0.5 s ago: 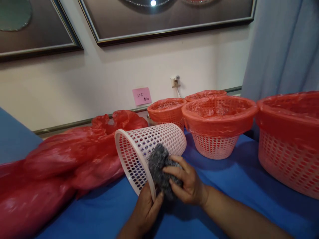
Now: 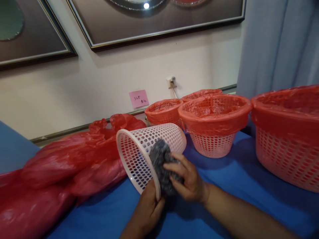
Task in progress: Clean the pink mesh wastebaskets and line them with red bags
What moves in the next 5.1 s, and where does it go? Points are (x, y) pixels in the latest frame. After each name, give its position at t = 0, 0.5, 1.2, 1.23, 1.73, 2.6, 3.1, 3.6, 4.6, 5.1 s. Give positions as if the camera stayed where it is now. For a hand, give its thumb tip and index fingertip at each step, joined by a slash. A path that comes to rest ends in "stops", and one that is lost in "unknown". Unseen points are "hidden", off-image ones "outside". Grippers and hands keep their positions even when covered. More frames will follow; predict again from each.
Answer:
pale pink mesh wastebasket: (151, 154) (153, 154) (155, 155) (155, 155) (150, 158) (149, 157) (151, 155) (144, 157) (152, 158) (149, 156)
gray speckled cleaning cloth: (164, 167) (165, 170) (162, 186) (162, 187) (184, 150) (186, 149) (171, 165) (165, 177) (168, 181) (186, 147)
right hand: (174, 175)/(166, 163) (175, 177)/(166, 166) (173, 201)/(159, 190) (173, 200)/(159, 190) (187, 147)/(185, 139) (187, 147)/(185, 139) (179, 169)/(173, 157) (173, 183)/(164, 170) (178, 194)/(167, 179) (188, 146)/(187, 138)

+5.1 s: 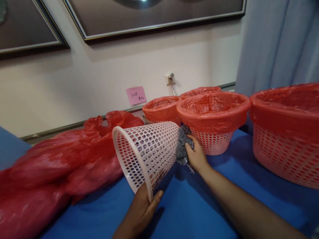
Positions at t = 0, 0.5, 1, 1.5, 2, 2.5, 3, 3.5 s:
pale pink mesh wastebasket: (147, 154) (150, 151) (148, 152) (153, 151) (148, 155) (144, 156) (145, 155) (148, 152)
gray speckled cleaning cloth: (184, 145) (162, 182) (173, 153) (166, 180) (184, 144) (178, 145) (171, 152) (163, 167)
left hand: (162, 190)/(163, 170) (161, 189)/(163, 177) (162, 187)/(164, 171) (153, 189)/(156, 177) (151, 186)/(152, 173) (156, 190)/(156, 174) (162, 190)/(162, 171) (166, 193)/(170, 176)
right hand: (186, 143)/(185, 136) (171, 188)/(161, 176) (179, 156)/(175, 145) (174, 179)/(163, 170) (189, 145)/(189, 135) (177, 150)/(179, 137) (175, 159)/(171, 147) (169, 182)/(162, 166)

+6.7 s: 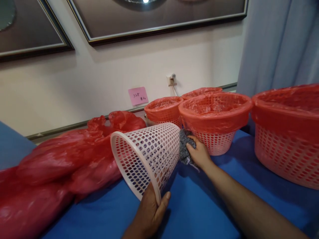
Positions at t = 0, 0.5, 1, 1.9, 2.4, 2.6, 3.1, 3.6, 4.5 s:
pale pink mesh wastebasket: (147, 157) (145, 156) (143, 157) (140, 159) (141, 159) (142, 159) (140, 159) (137, 163) (142, 164)
gray speckled cleaning cloth: (186, 147) (174, 158) (175, 168) (171, 172) (173, 171) (183, 153) (174, 173) (180, 154) (179, 152)
right hand: (186, 145)/(184, 138) (178, 159)/(173, 150) (179, 176)/(171, 162) (175, 177)/(168, 162) (177, 170)/(169, 161) (182, 149)/(179, 142) (177, 179)/(168, 167) (178, 151)/(176, 144) (180, 161)/(175, 147)

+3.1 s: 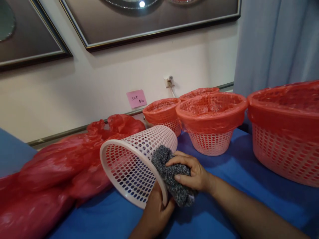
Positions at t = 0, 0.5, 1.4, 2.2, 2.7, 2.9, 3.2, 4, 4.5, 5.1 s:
pale pink mesh wastebasket: (139, 161) (137, 165) (142, 166) (138, 165) (140, 166) (150, 162) (141, 161) (141, 162) stops
gray speckled cleaning cloth: (172, 175) (179, 155) (177, 154) (174, 164) (179, 153) (182, 145) (166, 172) (172, 169) (174, 160) (176, 183)
left hand: (176, 194)/(173, 171) (173, 194)/(167, 171) (172, 205)/(176, 177) (173, 206)/(173, 178) (163, 208)/(174, 182) (159, 203)/(175, 180) (172, 206)/(173, 180) (170, 207)/(176, 183) (169, 205)/(166, 179) (176, 208)/(178, 182)
right hand: (175, 181)/(166, 169) (177, 153)/(175, 145) (178, 163)/(173, 149) (176, 166)/(171, 152) (179, 154)/(175, 143) (183, 154)/(180, 141) (174, 185)/(164, 171) (176, 174)/(168, 159) (176, 162)/(170, 150) (178, 193)/(165, 179)

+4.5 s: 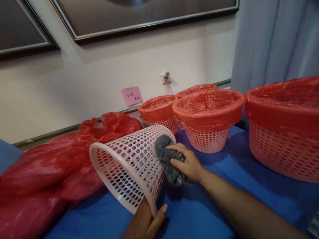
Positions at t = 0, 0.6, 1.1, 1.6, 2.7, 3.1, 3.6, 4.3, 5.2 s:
pale pink mesh wastebasket: (134, 165) (135, 165) (130, 168) (128, 168) (134, 163) (136, 162) (142, 158) hidden (140, 160)
gray speckled cleaning cloth: (169, 159) (171, 185) (177, 154) (166, 187) (164, 193) (182, 153) (159, 190) (159, 185) (161, 174)
left hand: (165, 206)/(162, 179) (172, 209)/(174, 182) (165, 209)/(161, 181) (169, 205)/(167, 180) (160, 205)/(158, 182) (159, 204)/(159, 182) (164, 207)/(164, 185) unknown
right hand: (171, 161)/(165, 149) (173, 195)/(159, 181) (175, 150)/(173, 142) (168, 199)/(156, 182) (168, 201)/(154, 189) (179, 145)/(177, 138) (164, 206)/(151, 190) (166, 198)/(153, 182) (168, 186)/(159, 167)

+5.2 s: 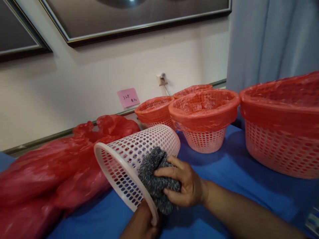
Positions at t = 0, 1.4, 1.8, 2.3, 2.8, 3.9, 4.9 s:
pale pink mesh wastebasket: (137, 164) (120, 171) (127, 154) (139, 151) (113, 171) (132, 165) (130, 160)
gray speckled cleaning cloth: (158, 178) (178, 173) (173, 198) (173, 209) (190, 202) (188, 156) (181, 160)
left hand: (161, 215)/(164, 185) (117, 221)/(123, 208) (120, 172)/(121, 159) (131, 160)/(135, 153) (36, 177)/(41, 173) (144, 144)/(144, 140) (145, 138)/(146, 137)
right hand: (166, 189)/(155, 171) (174, 166)/(170, 163) (172, 198)/(159, 193) (172, 210)/(158, 204) (184, 199)/(171, 199) (186, 146)/(183, 141) (179, 157)/(176, 147)

